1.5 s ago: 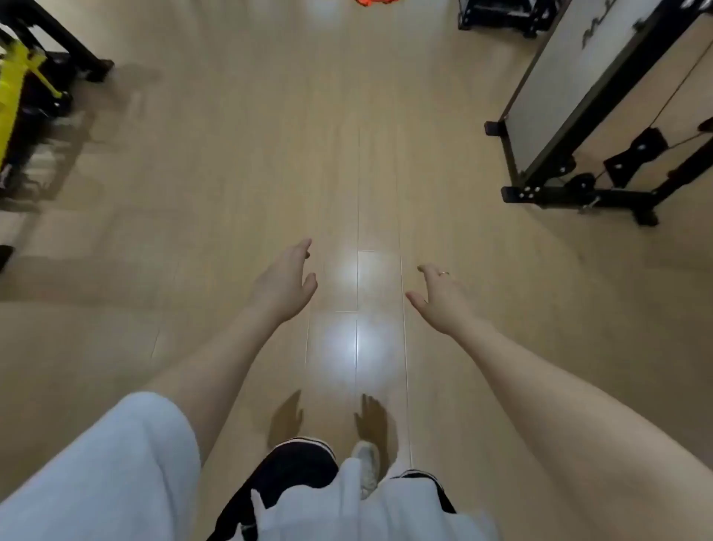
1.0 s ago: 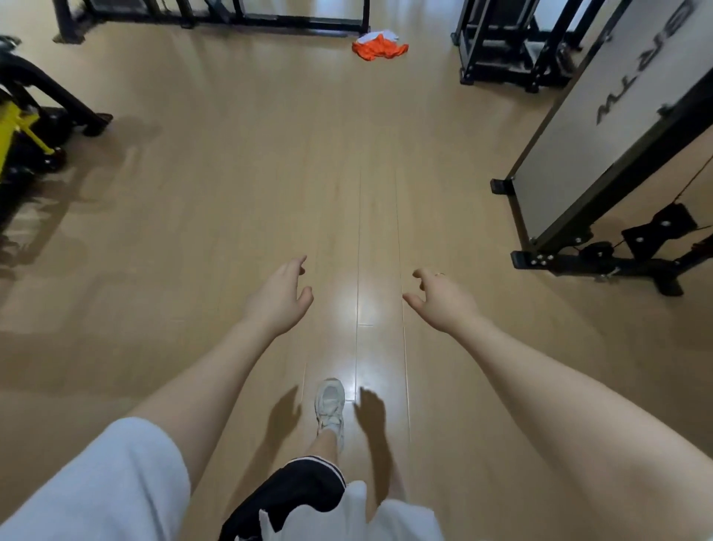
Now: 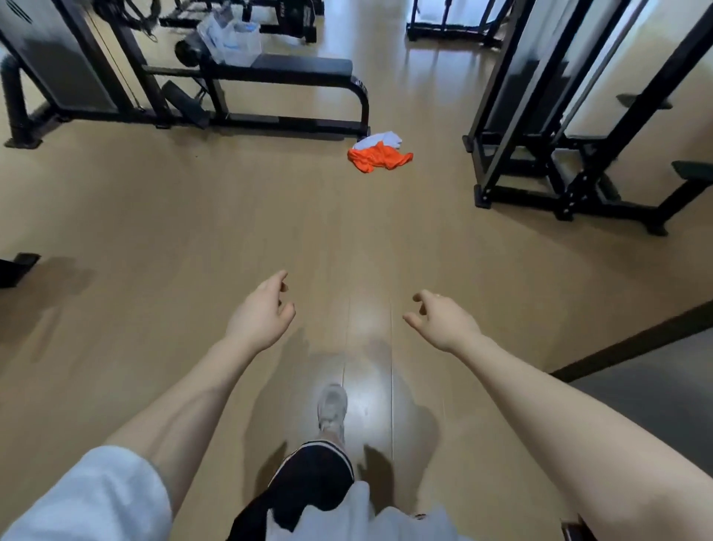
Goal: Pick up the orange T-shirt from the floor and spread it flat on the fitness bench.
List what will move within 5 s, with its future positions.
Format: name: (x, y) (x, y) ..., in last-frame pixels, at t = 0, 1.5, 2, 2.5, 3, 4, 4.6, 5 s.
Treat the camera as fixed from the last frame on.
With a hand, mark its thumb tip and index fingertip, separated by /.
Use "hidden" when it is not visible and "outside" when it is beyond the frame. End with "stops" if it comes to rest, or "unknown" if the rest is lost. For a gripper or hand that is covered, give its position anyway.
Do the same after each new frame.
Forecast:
orange T-shirt: (379, 157) (379, 157) (379, 157) (376, 145) (387, 51) (368, 32) (371, 18) (374, 26)
left hand: (290, 299)/(284, 269) (356, 42)/(355, 41) (374, 123)/(374, 124) (371, 134)/(370, 135) (382, 40)/(383, 38) (364, 19)/(365, 17) (369, 11)/(366, 21) (366, 11)/(368, 9)
right hand: (406, 310)/(415, 296) (386, 53)/(389, 59) (387, 131)/(389, 134) (382, 133)/(382, 136) (388, 37)/(388, 44) (377, 17)/(377, 21) (373, 7)/(372, 8) (378, 9)/(380, 16)

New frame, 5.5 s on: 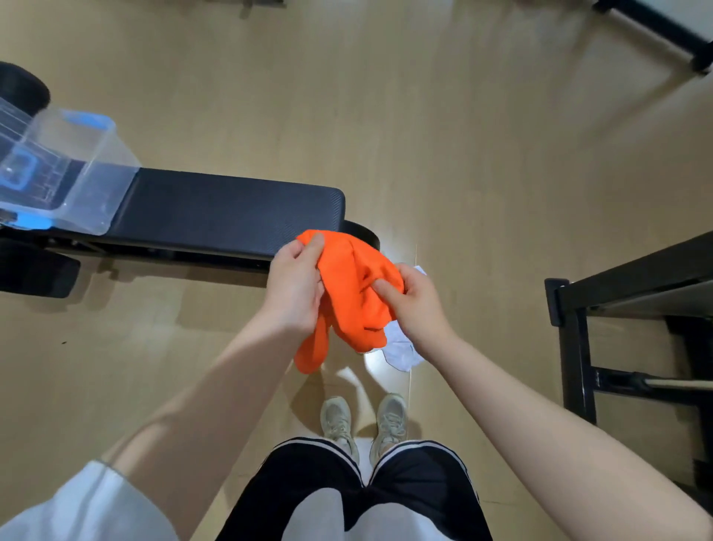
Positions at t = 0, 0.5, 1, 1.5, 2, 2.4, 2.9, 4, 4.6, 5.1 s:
orange T-shirt: (348, 290) (384, 291) (356, 305) (359, 308) (377, 309) (373, 278) (337, 268) (362, 272) (416, 231) (392, 215)
left hand: (325, 234)/(333, 239) (348, 283)/(353, 271) (349, 244)/(360, 241) (337, 254)/(329, 281) (382, 287)/(357, 209) (366, 228)/(370, 225) (294, 207)/(302, 207) (334, 230)/(341, 235) (394, 187)/(401, 192) (351, 153)/(356, 160)
right hand: (375, 282)/(376, 285) (417, 251)/(426, 252) (367, 272)/(363, 257) (397, 251)/(394, 256) (376, 211)/(368, 226) (394, 251)/(393, 232) (400, 287)/(396, 292) (398, 232)/(399, 249) (411, 164)/(404, 178) (401, 184)/(407, 183)

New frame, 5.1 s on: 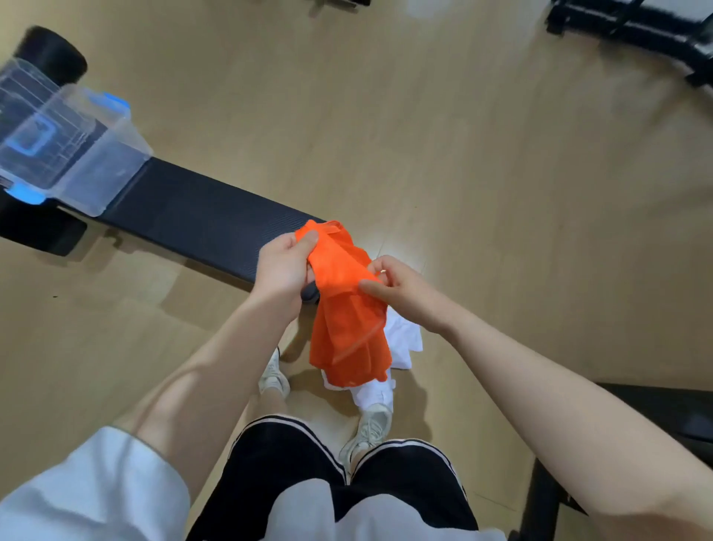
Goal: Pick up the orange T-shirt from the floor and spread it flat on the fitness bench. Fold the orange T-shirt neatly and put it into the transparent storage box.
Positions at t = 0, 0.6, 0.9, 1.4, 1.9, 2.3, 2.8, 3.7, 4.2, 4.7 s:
orange T-shirt: (348, 307) (297, 221) (285, 216) (273, 287) (284, 296) (233, 226) (195, 220) (237, 231) (240, 225) (211, 216)
left hand: (314, 234)/(314, 247) (294, 188)/(291, 185) (262, 149)/(259, 148) (186, 208)/(197, 211) (212, 226)/(202, 217) (168, 196)/(166, 195) (116, 214)/(112, 218) (272, 201)/(274, 204) (228, 181)/(222, 184) (178, 177)/(173, 164)
right hand: (361, 280)/(368, 283) (293, 180)/(301, 148) (334, 224)/(327, 223) (384, 246)/(380, 246) (328, 205)/(327, 191) (249, 144)/(243, 148) (186, 161)/(182, 164) (321, 220)/(317, 224) (311, 186)/(316, 187) (214, 201)/(218, 183)

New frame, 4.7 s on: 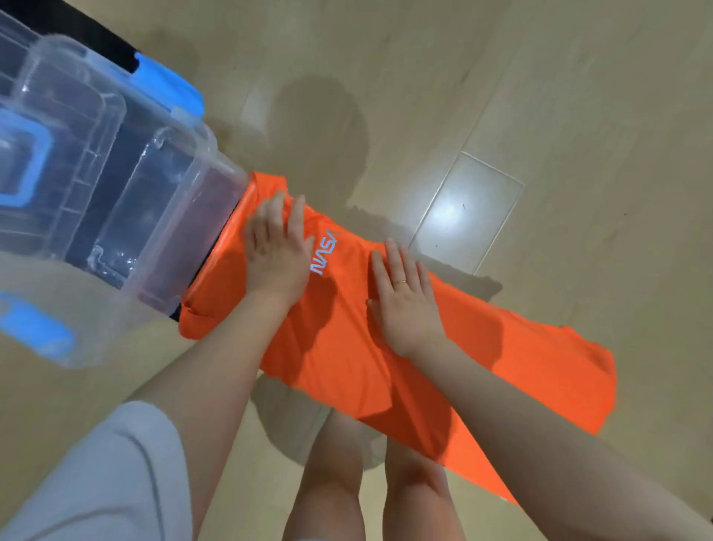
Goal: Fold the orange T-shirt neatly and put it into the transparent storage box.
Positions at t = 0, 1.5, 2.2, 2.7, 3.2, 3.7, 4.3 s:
orange T-shirt: (373, 340) (370, 326) (407, 362) (386, 350) (388, 406) (401, 362) (384, 341)
left hand: (304, 242)/(290, 208) (404, 477)/(439, 448) (428, 479)/(429, 437) (350, 401)/(361, 391) (334, 450)/(330, 462) (361, 367)/(355, 352) (299, 341)/(295, 322)
right hand: (373, 299)/(376, 253) (514, 531)/(529, 516) (514, 499)/(518, 486) (475, 496)/(478, 497) outside (573, 488)/(576, 484) (443, 411)/(455, 398)

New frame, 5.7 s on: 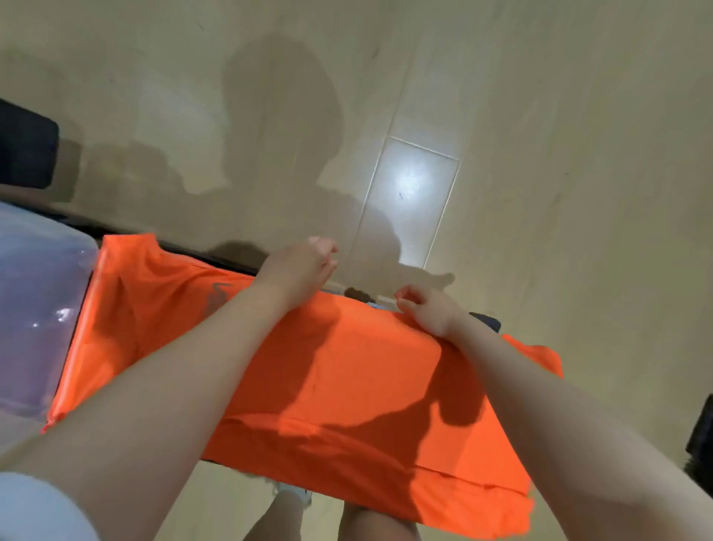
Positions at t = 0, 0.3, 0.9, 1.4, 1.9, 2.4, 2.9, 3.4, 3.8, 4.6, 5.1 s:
orange T-shirt: (317, 385) (325, 378) (334, 382) (315, 405) (314, 405) (345, 427) (364, 433) (364, 433) (372, 436) (389, 441) (397, 441)
left hand: (330, 261)/(330, 249) (362, 273)/(365, 273) (341, 270)/(337, 262) (282, 419)/(288, 398) (424, 449)/(429, 422) (459, 432)/(446, 431) (510, 396)/(508, 362) (515, 371)/(500, 355) (466, 426)/(482, 421) (543, 384)/(527, 372) (547, 385)/(529, 376)
right hand: (399, 301)/(393, 302) (393, 307)/(394, 317) (443, 293)/(448, 290) (429, 426)/(432, 414) (508, 445)/(496, 415) (547, 437)/(552, 426) (547, 390)/(565, 374) (574, 416)/(577, 418) (569, 398)/(578, 407) (576, 388)/(579, 411) (589, 393)/(576, 398)

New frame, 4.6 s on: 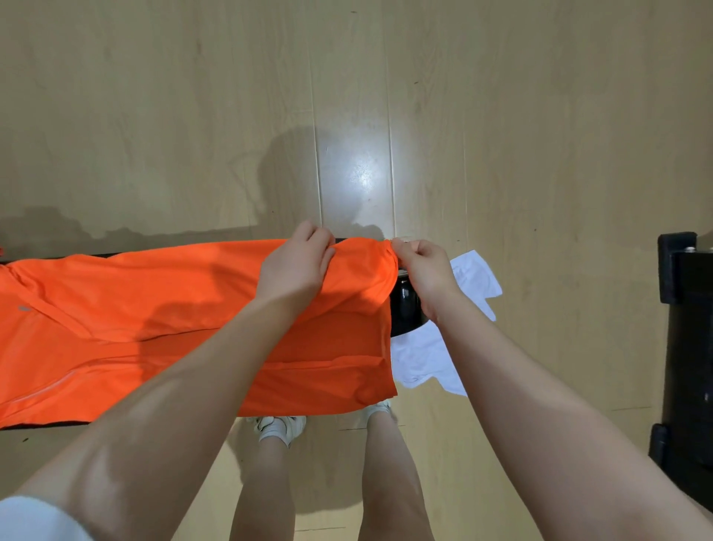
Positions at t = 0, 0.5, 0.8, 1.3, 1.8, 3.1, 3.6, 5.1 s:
orange T-shirt: (178, 332) (185, 329) (188, 327) (182, 330) (165, 339) (105, 326) (63, 324) (18, 377)
left hand: (331, 241)/(327, 240) (335, 241)/(330, 243) (333, 241)/(329, 246) (322, 298)/(312, 274) (282, 307)/(259, 269) outside outside outside
right hand: (387, 240)/(395, 260) (406, 242)/(399, 252) (395, 246)/(394, 247) (368, 278)/(384, 282) (381, 318)/(383, 318) outside/(22, 246) outside outside

